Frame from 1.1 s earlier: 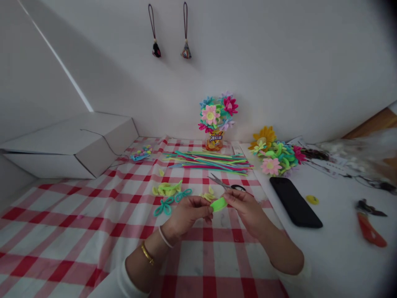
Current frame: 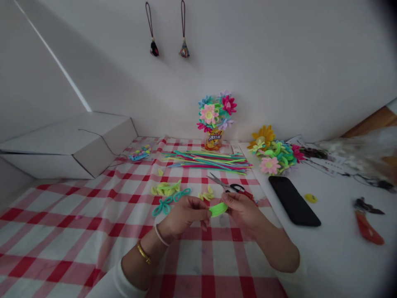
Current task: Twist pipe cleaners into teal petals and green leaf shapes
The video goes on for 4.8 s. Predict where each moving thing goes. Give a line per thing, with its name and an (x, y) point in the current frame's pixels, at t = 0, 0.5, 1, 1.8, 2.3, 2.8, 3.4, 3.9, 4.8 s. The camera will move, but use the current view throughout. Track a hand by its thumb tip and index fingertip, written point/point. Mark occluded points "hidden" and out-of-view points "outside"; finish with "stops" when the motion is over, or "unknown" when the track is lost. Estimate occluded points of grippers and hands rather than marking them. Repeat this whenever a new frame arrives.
light green pipe cleaner leaf: (218, 209) (217, 209) (217, 198) (220, 202) (222, 198) (216, 197) (217, 197) (218, 201) (217, 204)
left hand: (212, 214)/(210, 216) (213, 214)/(210, 216) (212, 207)/(211, 210) (216, 211)/(216, 213) (215, 210)/(216, 213) (211, 201)/(208, 205) (213, 205)/(212, 203) (213, 209)/(214, 205) (215, 211)/(215, 213)
right hand: (221, 196)/(221, 203) (219, 199)/(222, 203) (218, 201)/(217, 200) (223, 193)/(220, 196) (216, 204)/(214, 206) (219, 199)/(216, 196) (224, 193)/(221, 191) (225, 194)/(223, 193) (221, 196)/(219, 200)

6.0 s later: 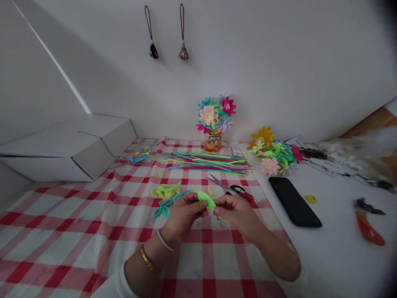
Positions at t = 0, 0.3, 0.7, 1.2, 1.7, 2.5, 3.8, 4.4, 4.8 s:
light green pipe cleaner leaf: (207, 199) (207, 200) (207, 200) (207, 203) (205, 200) (208, 202) (199, 195) (202, 200) (200, 195)
left hand: (209, 203)/(206, 202) (205, 199)/(204, 199) (202, 194)/(202, 196) (201, 193)/(201, 199) (201, 192)/(202, 199) (203, 195)/(202, 198) (209, 203)/(208, 203) (211, 208)/(212, 210) (209, 203)/(207, 204)
right hand: (214, 210)/(213, 208) (215, 207)/(215, 206) (214, 208)/(212, 206) (215, 209)/(216, 215) (213, 210)/(212, 205) (214, 210)/(215, 206) (215, 207)/(211, 205) (213, 209)/(211, 219) (212, 209)/(212, 207)

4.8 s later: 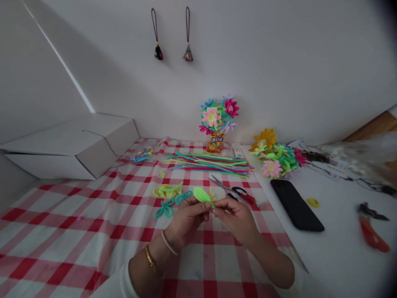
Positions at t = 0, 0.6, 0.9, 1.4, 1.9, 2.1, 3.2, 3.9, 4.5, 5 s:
light green pipe cleaner leaf: (202, 195) (210, 199) (216, 198) (224, 206) (218, 210) (217, 215) (218, 221) (217, 222) (218, 221) (220, 210)
left hand: (211, 204)/(210, 205) (217, 215)/(215, 211) (216, 213)/(215, 212) (219, 220)/(218, 218) (217, 215)/(213, 213) (216, 217)/(212, 214) (214, 217)/(214, 215) (214, 216)/(214, 215) (218, 220)/(216, 220) (219, 225)/(218, 223)
right hand: (215, 210)/(214, 208) (214, 216)/(217, 211) (224, 201)/(221, 200) (224, 206)/(222, 205) (219, 209)/(220, 211) (223, 202)/(220, 206) (220, 213)/(220, 213) (221, 215)/(218, 211) (220, 205)/(221, 207) (223, 202)/(222, 206)

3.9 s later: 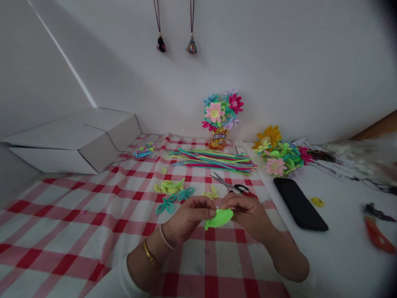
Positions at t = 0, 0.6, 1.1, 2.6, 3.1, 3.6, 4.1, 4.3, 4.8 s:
light green pipe cleaner leaf: (220, 219) (220, 218) (223, 207) (213, 203) (213, 199) (217, 199) (212, 195) (209, 193) (208, 193)
left hand: (217, 213)/(216, 212) (221, 217)/(219, 217) (222, 222)/(220, 220) (216, 204)/(214, 202) (209, 193)/(208, 197) (213, 198)/(216, 203) (206, 190)/(208, 194) (212, 200)/(211, 195) (214, 202)/(211, 195)
right hand: (224, 212)/(221, 208) (223, 202)/(223, 204) (226, 199)/(225, 203) (217, 216)/(214, 218) (223, 200)/(221, 200) (230, 197)/(225, 196) (224, 200)/(221, 194) (222, 202)/(221, 199) (217, 206)/(219, 208)

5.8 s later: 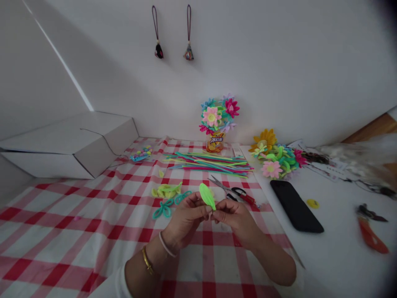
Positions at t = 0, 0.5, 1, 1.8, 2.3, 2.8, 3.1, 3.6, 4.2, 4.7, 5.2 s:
light green pipe cleaner leaf: (207, 195) (208, 195) (202, 199) (199, 197) (201, 198) (219, 212) (223, 210) (224, 204) (225, 204) (222, 200) (170, 161)
left hand: (212, 208)/(210, 199) (212, 207)/(208, 199) (214, 208)/(211, 206) (210, 203)/(208, 206) (213, 206)/(213, 210) (217, 226)/(221, 227) (219, 219)/(219, 227) (216, 216)/(216, 216) (218, 219)/(216, 222) (215, 215)/(213, 216) (175, 177)/(175, 176)
right hand: (213, 213)/(214, 215) (213, 214)/(214, 215) (213, 212)/(213, 214) (215, 209)/(210, 209) (212, 214)/(212, 222) (221, 202)/(215, 203) (223, 204)/(218, 203) (226, 201)/(223, 195) (222, 205)/(219, 198) (236, 186)/(226, 190) (235, 187)/(231, 189)

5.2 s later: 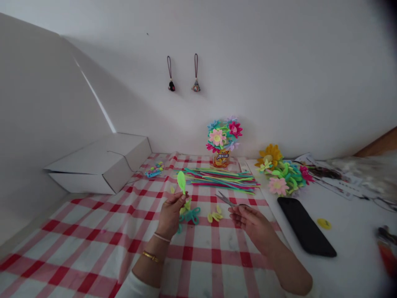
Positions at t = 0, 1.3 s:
light green pipe cleaner leaf: (181, 180) (180, 194)
left hand: (186, 195)/(186, 194) (230, 252)/(231, 257)
right hand: (241, 207)/(237, 208) (287, 214)/(302, 209)

